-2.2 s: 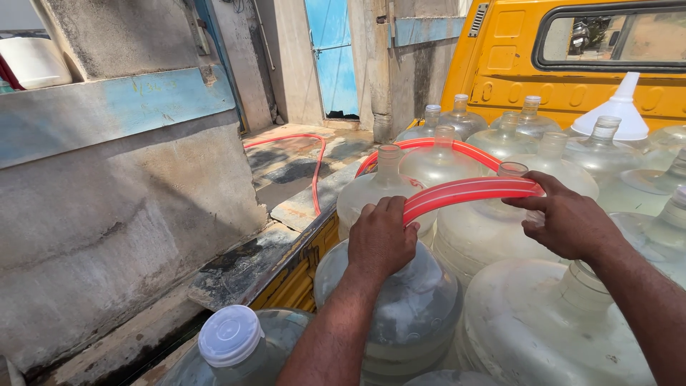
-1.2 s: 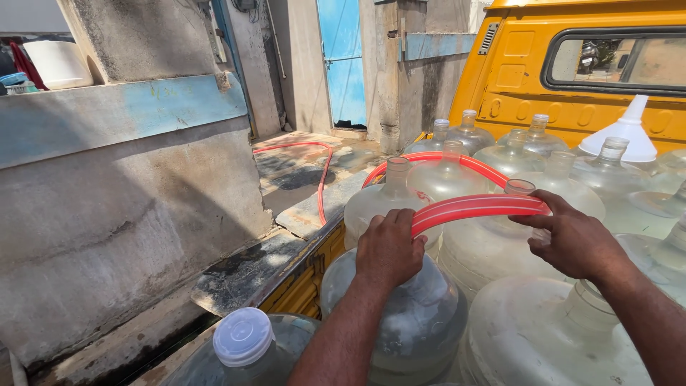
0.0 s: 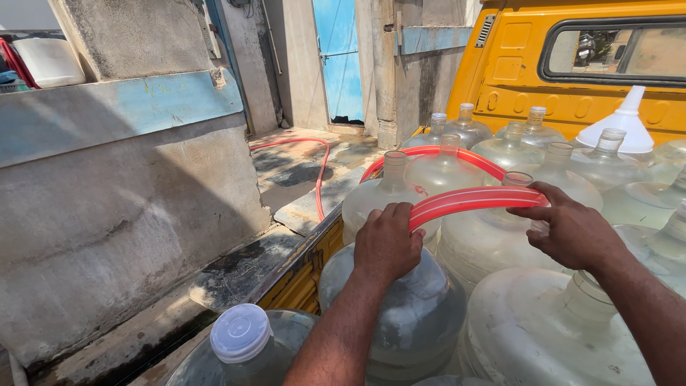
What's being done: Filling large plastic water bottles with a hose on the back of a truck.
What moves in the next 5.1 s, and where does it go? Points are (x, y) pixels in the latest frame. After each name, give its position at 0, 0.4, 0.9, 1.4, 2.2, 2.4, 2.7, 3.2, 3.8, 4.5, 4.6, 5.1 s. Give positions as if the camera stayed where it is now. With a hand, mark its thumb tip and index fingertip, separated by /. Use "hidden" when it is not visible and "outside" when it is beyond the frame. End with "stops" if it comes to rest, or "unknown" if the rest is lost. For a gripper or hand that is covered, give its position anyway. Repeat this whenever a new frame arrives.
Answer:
red hose with white stripes: (476, 197) (476, 198) (475, 197) (480, 198) (525, 152) (541, 126) (568, 202) (610, 235) (640, 250) stops
pale plastic bottle cap: hidden hidden hidden hidden hidden hidden hidden outside (607, 231) (528, 247) (495, 241) (391, 237)
pale plastic bottle cap: hidden hidden hidden hidden hidden hidden hidden outside (634, 175) (563, 217) (556, 216) (467, 300)
left hand: (421, 235)/(407, 213) (421, 235)/(407, 212) (420, 235)/(407, 211) (444, 225)/(428, 195) (512, 173)/(493, 141) (561, 137)/(521, 112) (612, 161)/(563, 139) (610, 221)/(591, 187) (603, 263)/(581, 165) (537, 276)/(525, 203) (504, 261)/(484, 204) (393, 238)/(388, 229)
right hand: (532, 239)/(513, 213) (532, 240)/(513, 213) (532, 240)/(513, 213) (530, 240)/(511, 213) (633, 185)/(601, 165) outside outside outside (618, 137)/(571, 150) (563, 180)/(524, 191) (545, 189)/(521, 197) (459, 297)/(467, 288)

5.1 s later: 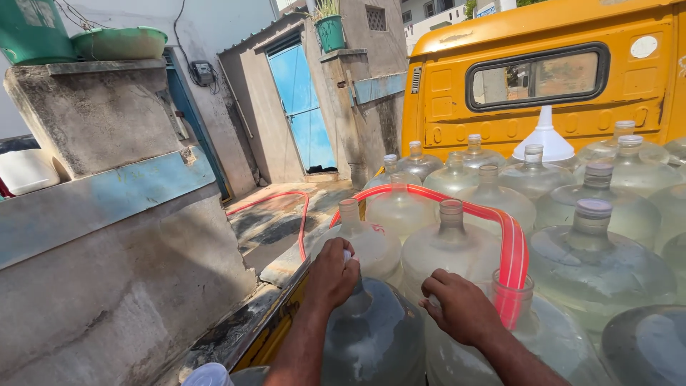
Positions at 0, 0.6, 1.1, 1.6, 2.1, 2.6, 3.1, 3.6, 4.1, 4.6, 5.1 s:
red hose with white stripes: (498, 217) (498, 217) (498, 217) (508, 224) (514, 223) (510, 222) stops
pale plastic bottle cap: (427, 303) (424, 308) (459, 249) hidden hidden hidden (550, 287) stops
left hand: (352, 259)/(347, 252) (360, 267)/(355, 274) (363, 264)/(360, 268) (503, 283)/(484, 256) (552, 306)/(514, 260) (551, 311)/(510, 258) (545, 330)/(505, 256) (545, 329)/(506, 259) (542, 329)/(501, 254) stops
right hand: (419, 302)/(425, 292) (419, 310)/(424, 299) (433, 241)/(449, 240) (537, 250)/(527, 263) (540, 259)/(520, 263) (538, 269)/(520, 269) (511, 304)/(512, 273) (513, 302)/(515, 283) stops

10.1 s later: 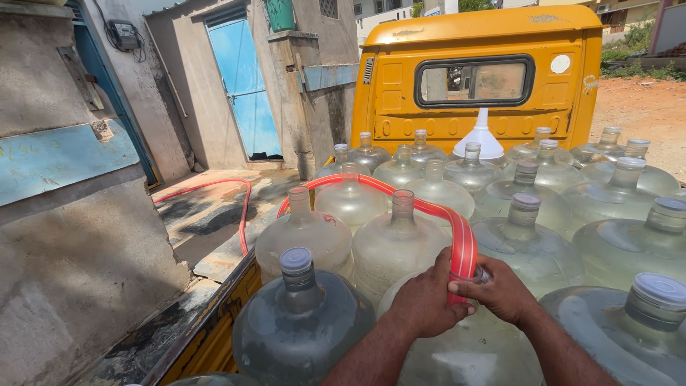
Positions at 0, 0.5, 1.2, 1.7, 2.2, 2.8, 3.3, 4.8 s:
left hand: (472, 312)/(448, 250) (471, 312)/(448, 250) (471, 309)/(447, 248) (468, 310)/(445, 247) (467, 309)/(444, 247) (468, 311)/(445, 249) (470, 310)/(446, 245) (445, 297)/(435, 292)
right hand: (451, 286)/(453, 273) (450, 285)/(450, 269) (451, 282)/(451, 269) (450, 281)/(449, 267) (450, 281)/(449, 266) (451, 283)/(450, 269) (453, 282)/(454, 268) (451, 280)/(452, 255)

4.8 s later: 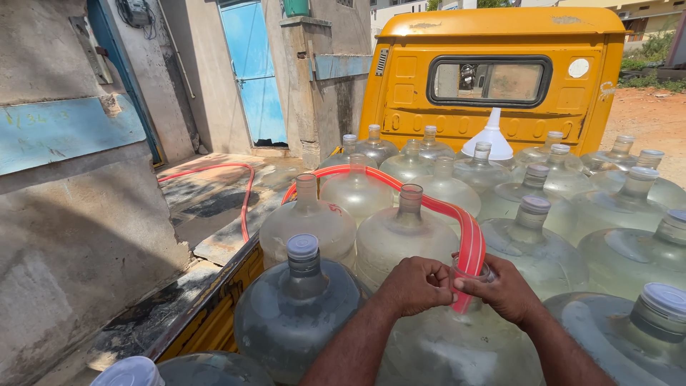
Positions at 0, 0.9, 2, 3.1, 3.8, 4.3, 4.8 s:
left hand: (449, 300)/(439, 294) (471, 375)/(486, 337) (471, 377)/(482, 344) (471, 375)/(490, 321) (441, 310)/(431, 304) (434, 310)/(438, 292) (461, 319)/(439, 288)

